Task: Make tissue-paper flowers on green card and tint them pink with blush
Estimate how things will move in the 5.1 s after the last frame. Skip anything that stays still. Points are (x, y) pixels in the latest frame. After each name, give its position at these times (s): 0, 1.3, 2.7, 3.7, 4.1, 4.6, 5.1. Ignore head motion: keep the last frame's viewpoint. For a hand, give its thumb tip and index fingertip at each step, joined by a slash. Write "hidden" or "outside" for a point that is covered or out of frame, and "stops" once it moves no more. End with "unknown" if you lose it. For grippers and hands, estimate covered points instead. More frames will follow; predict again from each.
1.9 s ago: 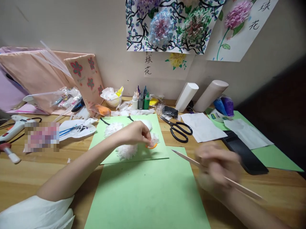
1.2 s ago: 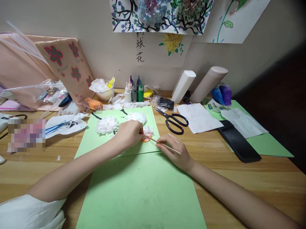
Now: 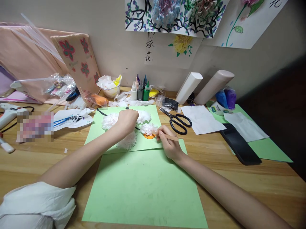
left hand: (128, 123)/(132, 124) (129, 123)/(132, 125) (147, 128)/(150, 125) (149, 124)/(149, 122) (148, 127)/(150, 128) (144, 110)/(142, 113) (139, 109)/(139, 112)

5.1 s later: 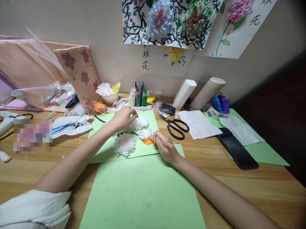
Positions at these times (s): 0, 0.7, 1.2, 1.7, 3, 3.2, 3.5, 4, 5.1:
pointed wooden craft stick: (163, 142) (172, 144) (176, 140) (174, 133) (169, 136) (173, 141) (170, 145) (168, 143) (176, 143)
small white tissue square: hidden (142, 121) (143, 121) (148, 131) (156, 139) (156, 136) (155, 135) (154, 134) hidden
left hand: (137, 115)/(137, 118) (144, 116)/(144, 118) (148, 114)/(144, 117) (154, 120)/(150, 122) (153, 136)/(152, 138) (152, 134)/(151, 137) (152, 134)/(151, 136) (153, 129)/(152, 131) (144, 124)/(144, 125)
right hand: (157, 137)/(157, 144) (166, 138)/(165, 145) (170, 132)/(164, 134) (161, 132)/(168, 134) (163, 136)/(160, 139) (176, 139)/(162, 138) (169, 141)/(164, 151) (165, 137)/(162, 148) (178, 135)/(168, 147)

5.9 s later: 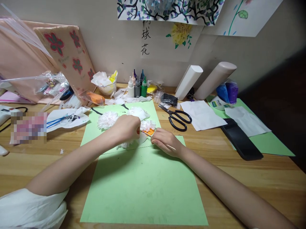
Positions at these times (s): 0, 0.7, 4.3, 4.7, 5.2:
pointed wooden craft stick: (160, 141) (161, 145) (158, 138) (169, 132) (172, 132)
left hand: (134, 133)/(137, 135) (137, 127)/(137, 128) (135, 131)/(136, 132) (137, 117)/(131, 114) (140, 111)/(140, 112)
right hand: (154, 140)/(154, 146) (156, 143)/(155, 148) (153, 131)/(153, 144) (168, 121)/(163, 136) (172, 121)/(165, 136)

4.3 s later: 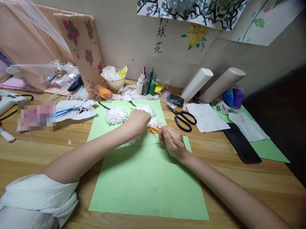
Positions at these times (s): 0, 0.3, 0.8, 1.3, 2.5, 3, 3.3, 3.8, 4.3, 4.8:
pointed wooden craft stick: (167, 135) (178, 130) (181, 131) (177, 138) (167, 121) (164, 136) (163, 126) (179, 134) (173, 138) (174, 137)
small white tissue square: hidden hidden (150, 113) (150, 129) (152, 124) hidden hidden hidden hidden hidden
left hand: (143, 127)/(144, 128) (146, 114)/(140, 110) (150, 108)/(149, 109) (151, 127)/(151, 127) (145, 126)/(145, 126) (143, 126)/(144, 125) (142, 125)/(143, 124) (141, 120)/(140, 122) (147, 115)/(149, 111) (151, 102)/(151, 104)
right hand: (164, 129)/(162, 141) (178, 120)/(171, 134) (182, 121)/(173, 135) (179, 128)/(170, 142) (159, 114)/(159, 127) (158, 129)/(158, 138) (156, 118)/(157, 131) (177, 126)/(172, 139) (174, 127)/(172, 143) (178, 126)/(175, 140)

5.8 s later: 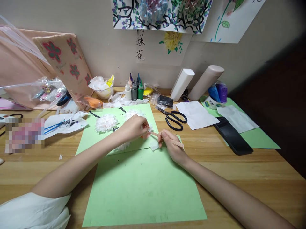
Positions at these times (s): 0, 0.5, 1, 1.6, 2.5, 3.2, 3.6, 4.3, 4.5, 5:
pointed wooden craft stick: (167, 139) (166, 143) (164, 142) (163, 138) (168, 137) (158, 128) (163, 136) (171, 138) (164, 140) (166, 137)
small white tissue square: (154, 146) (154, 146) (154, 146) (154, 146) (154, 146) (154, 146) (154, 146) (154, 146) (154, 146) (150, 141)
left hand: (148, 128)/(147, 130) (148, 130)/(146, 132) (149, 127)/(146, 127) (130, 129)/(131, 129) (128, 129)/(130, 130) stops
right hand: (163, 132)/(160, 142) (161, 136)/(159, 147) (159, 136)/(157, 146) (156, 129)/(158, 140) (161, 131)/(165, 144) (149, 122)/(156, 134) (158, 131)/(161, 142) (159, 135)/(163, 142) (157, 146)/(159, 145) (156, 146)/(159, 140)

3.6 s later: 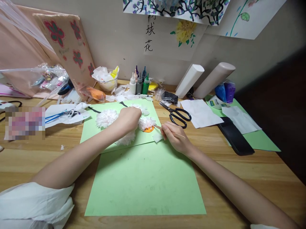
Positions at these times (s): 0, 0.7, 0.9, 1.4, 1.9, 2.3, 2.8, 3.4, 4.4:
pointed wooden craft stick: (169, 132) (176, 134) (169, 136) (171, 134) (170, 132) (165, 136) (163, 142) (165, 141) (170, 124)
small white tissue square: (157, 137) (157, 137) (157, 137) (157, 136) (160, 137) (159, 140) (153, 139) (154, 139) (162, 122)
left hand: (132, 123)/(134, 124) (132, 123)/(134, 124) (131, 122)/(135, 123) (131, 122)/(134, 124) (150, 140)/(147, 140) (143, 145)/(146, 143) (138, 148)/(150, 139) (139, 148)/(148, 143) (152, 137)/(155, 126)
right hand: (164, 126)/(166, 138) (165, 131)/(167, 138) (161, 142)/(163, 140) (160, 142)/(164, 136) (159, 136)/(163, 133) (159, 142)/(160, 137) (160, 142)/(158, 143) (159, 140)/(159, 143) (162, 126)/(166, 124)

